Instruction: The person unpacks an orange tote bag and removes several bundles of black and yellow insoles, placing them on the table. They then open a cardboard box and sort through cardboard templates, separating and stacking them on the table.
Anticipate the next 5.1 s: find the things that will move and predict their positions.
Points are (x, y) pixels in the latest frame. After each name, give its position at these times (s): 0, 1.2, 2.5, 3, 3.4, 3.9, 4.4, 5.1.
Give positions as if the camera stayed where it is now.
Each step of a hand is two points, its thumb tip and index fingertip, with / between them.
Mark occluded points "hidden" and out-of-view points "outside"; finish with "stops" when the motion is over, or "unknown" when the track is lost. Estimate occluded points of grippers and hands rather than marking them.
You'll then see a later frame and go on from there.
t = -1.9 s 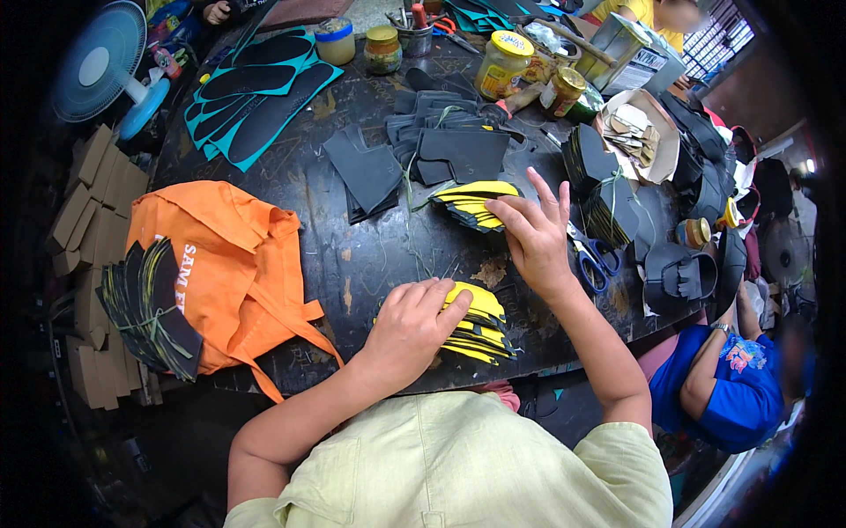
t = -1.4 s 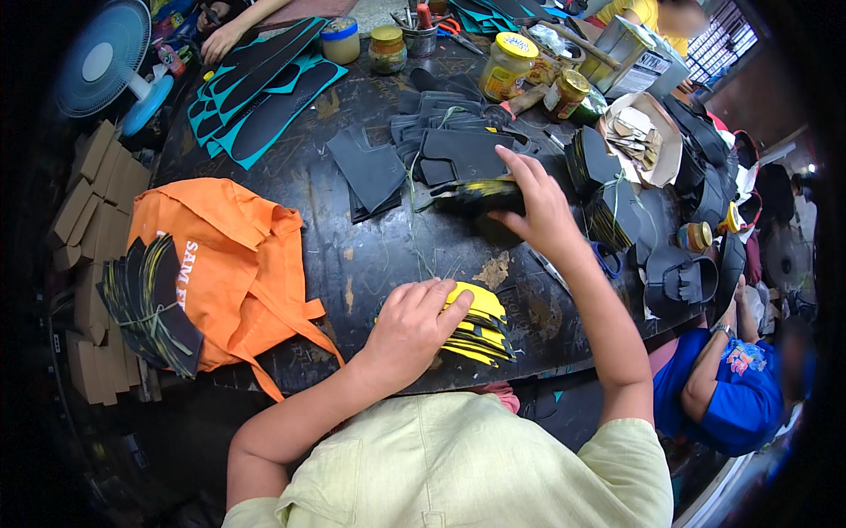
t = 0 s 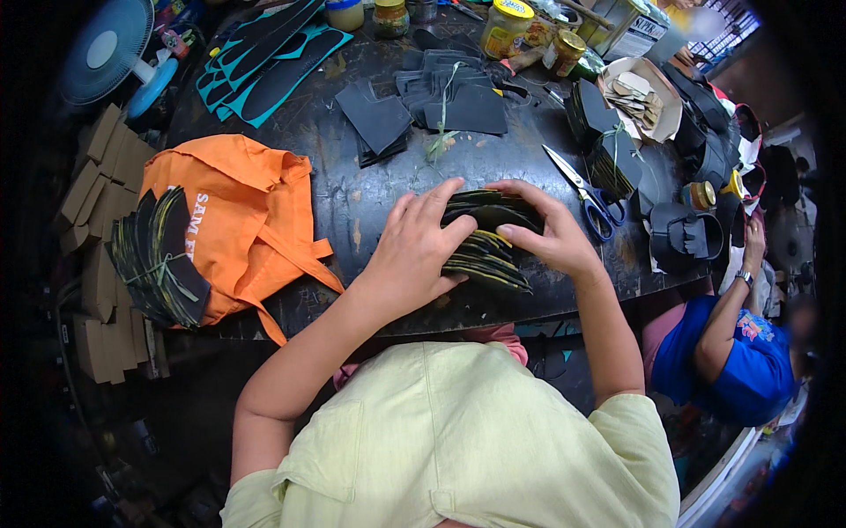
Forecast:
large stack of black and yellow shoe pieces: (478, 261) (470, 253) (458, 214) (461, 205) (562, 165) (641, 187) (541, 206) (476, 230)
left hand: (459, 275)/(470, 226) (454, 277)/(461, 201) (400, 196)/(407, 161) (428, 197)/(424, 143) (421, 198)/(402, 159) (536, 326)/(553, 284) (521, 261)/(471, 186) (470, 262)/(462, 201)
right hand: (501, 230)/(492, 189) (526, 221)/(515, 192) (474, 258)/(501, 151) (462, 253)/(484, 162) (546, 193)/(592, 119) (664, 202)/(651, 173) (555, 202)/(541, 181) (480, 240)/(488, 157)

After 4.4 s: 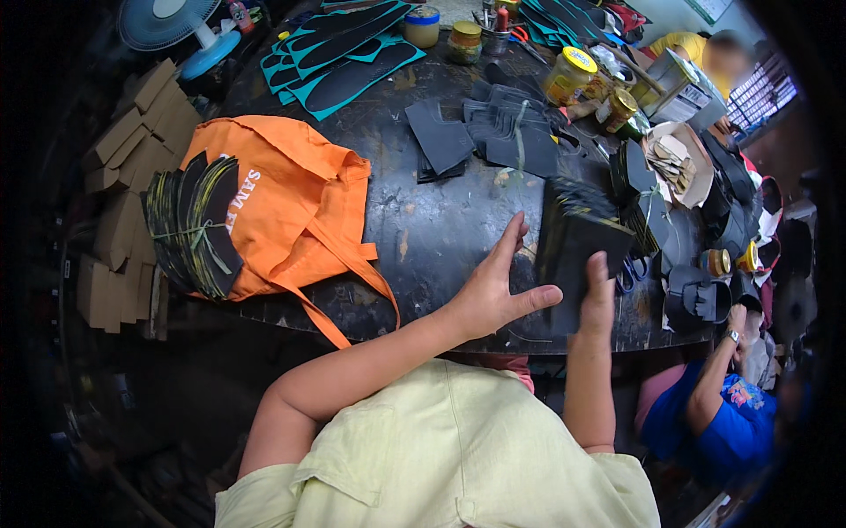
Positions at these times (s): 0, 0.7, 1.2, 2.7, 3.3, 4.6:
large stack of black and yellow shoe pieces: (579, 251) (517, 263) (544, 226) (544, 222) (544, 222) (549, 239)
thin stack of black shoe pieces: (439, 139) (439, 139) (441, 147) (513, 143) (528, 171) hidden
left hand: (555, 297)/(519, 221) (507, 291)/(505, 234) (428, 133)/(405, 98) (501, 136)/(481, 117) (491, 179)/(504, 158) (528, 273)/(520, 202)
right hand: (592, 249)/(580, 228) (522, 273)/(538, 197) (562, 209)/(578, 175) (532, 145)/(533, 102) (553, 180)/(566, 156) (550, 265)/(566, 220)

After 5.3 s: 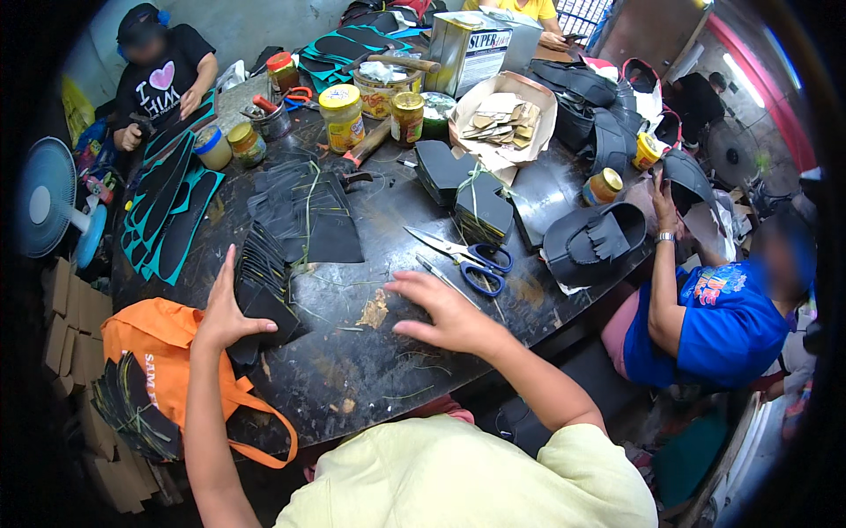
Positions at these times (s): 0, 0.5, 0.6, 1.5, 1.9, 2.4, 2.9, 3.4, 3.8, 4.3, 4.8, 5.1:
tied bundle of black shoe pieces: (465, 190) (465, 190) (463, 192) (398, 166) stops
open cardboard box of templates: (504, 121) (504, 121) (504, 121) (504, 121) (503, 129) (504, 126) (518, 137) (542, 181) (544, 226) (459, 269) (455, 283) (452, 283)
single black shoe piece: hidden hidden hidden hidden hidden hidden hidden hidden hidden hidden (266, 342) (287, 338)
left hand: (277, 332)/(231, 245) (284, 335)/(226, 267) (302, 343)/(244, 287) (357, 377)/(324, 328) (355, 375)/(325, 328) (354, 373)/(325, 328) (439, 267)/(415, 215) (480, 159)/(490, 178) (459, 266)/(490, 253) (424, 434)/(438, 359) (335, 377)/(321, 353) (291, 351)/(266, 326)
right hand: (403, 325)/(394, 283) (493, 183)/(505, 168) (470, 207)/(497, 165) (462, 166)/(474, 164) (535, 127)/(550, 143) (547, 136)/(542, 135) (578, 147)/(567, 143) (614, 172)/(599, 166) (653, 216)/(630, 180) (562, 242)/(533, 218) (516, 246)/(502, 232) (509, 244)/(501, 226)

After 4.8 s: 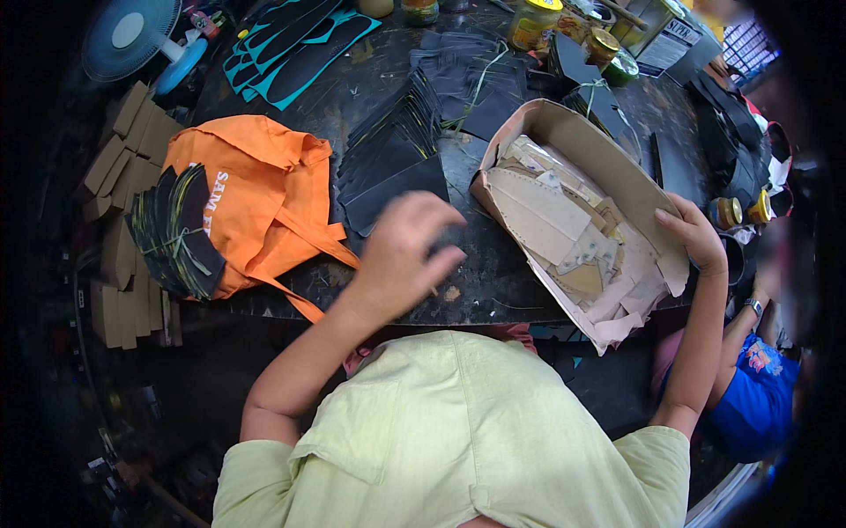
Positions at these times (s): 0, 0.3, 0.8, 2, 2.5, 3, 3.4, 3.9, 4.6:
single black shoe piece: (394, 191) (408, 198) (460, 186) (398, 195) stops
rounded perforated cardboard template: (539, 215) (539, 215) (539, 215) (535, 214) (597, 229) (638, 214) (634, 206) (619, 213) (649, 215)
left hand: (455, 258)/(455, 226) (403, 216)/(389, 178) (430, 202)/(425, 190) (376, 177)/(366, 144) (347, 179)/(341, 157) (377, 219)/(371, 178) (371, 212)/(359, 182) (384, 230)/(362, 176) (396, 217)/(377, 160)
right hand: (657, 216)/(645, 197) (651, 211)/(646, 192) (664, 240)/(674, 197) (563, 244)/(576, 202) (630, 266)/(640, 253) (662, 264)/(673, 254) (657, 261)/(672, 245) (645, 259)/(657, 242) (672, 267)/(684, 254)

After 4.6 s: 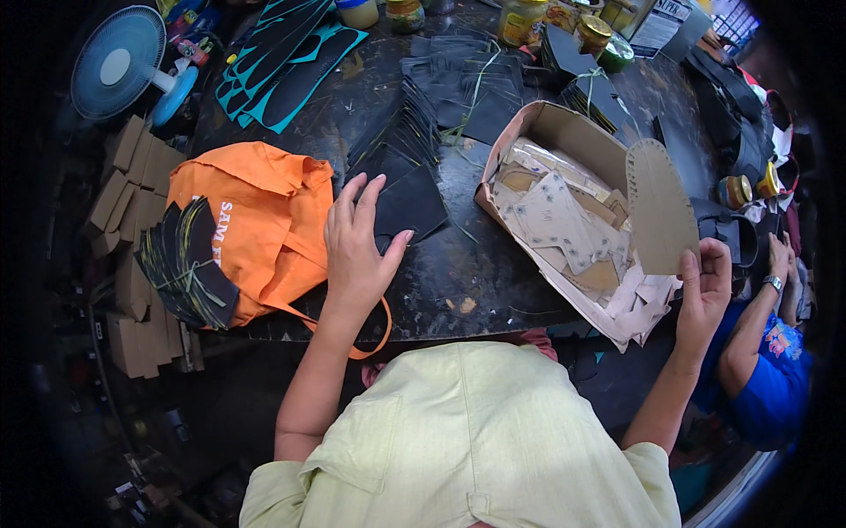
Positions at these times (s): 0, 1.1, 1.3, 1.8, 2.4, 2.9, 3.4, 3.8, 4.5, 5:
rounded perforated cardboard template: (660, 207) (673, 219) (672, 219) hidden hidden hidden hidden hidden hidden hidden
L-shaped cardboard template with purple lines: hidden hidden hidden hidden hidden (532, 225) (520, 233) (466, 220) (517, 291) (528, 258)
left hand: (404, 232)/(378, 177) (418, 92)/(416, 98) (446, 154)/(443, 157) (536, 313)/(564, 280) (532, 295)/(552, 286) (534, 303)/(555, 284) (535, 256)/(552, 229) (482, 248)/(499, 206) (457, 268)/(456, 248) (393, 220)/(382, 206)
right hand: (687, 257)/(698, 243) (693, 268)/(705, 253) (691, 268)/(704, 253) (585, 298)/(588, 283) (572, 264)/(591, 236) (575, 268)/(586, 254) (558, 297)/(567, 269) (576, 243)/(585, 217) (546, 284)/(546, 250) (566, 244)/(561, 230)

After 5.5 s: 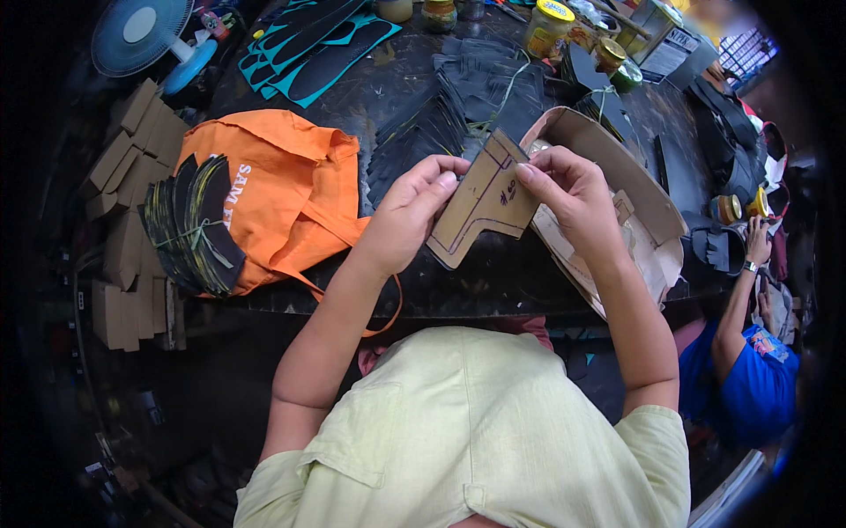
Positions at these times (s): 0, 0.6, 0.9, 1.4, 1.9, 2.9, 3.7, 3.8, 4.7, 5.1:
single black shoe piece: (456, 198) (484, 170) (489, 186) (451, 202) (451, 202) (451, 202) (451, 202) (451, 202) hidden hidden
L-shaped cardboard template with purple lines: (489, 198) (515, 184) (630, 139) (488, 287) (463, 267) (484, 278) stops
long curved brown cardboard template: hidden hidden hidden (585, 249) (585, 249) (597, 239) (600, 231) (603, 226) (600, 144) (571, 120)
grey marked cardboard template: hidden hidden hidden hidden hidden hidden hidden hidden (578, 221) (635, 200)
left hand: (456, 180)/(468, 166) (467, 195)/(477, 158) (453, 193)/(466, 154) (404, 200)/(401, 157) (447, 266)/(455, 240) (566, 226)/(579, 207) (560, 230)/(567, 217) (560, 231)/(566, 219) (551, 144)/(564, 130) (536, 131)/(541, 108)
right hand: (518, 171)/(518, 175) (562, 156)/(556, 158) (669, 141)/(659, 132) (510, 285)/(507, 268) (611, 268)/(625, 253) (630, 245)/(620, 239) (636, 240)/(626, 232) (639, 239)/(630, 230) (610, 248)/(622, 222) (623, 249)/(631, 235)

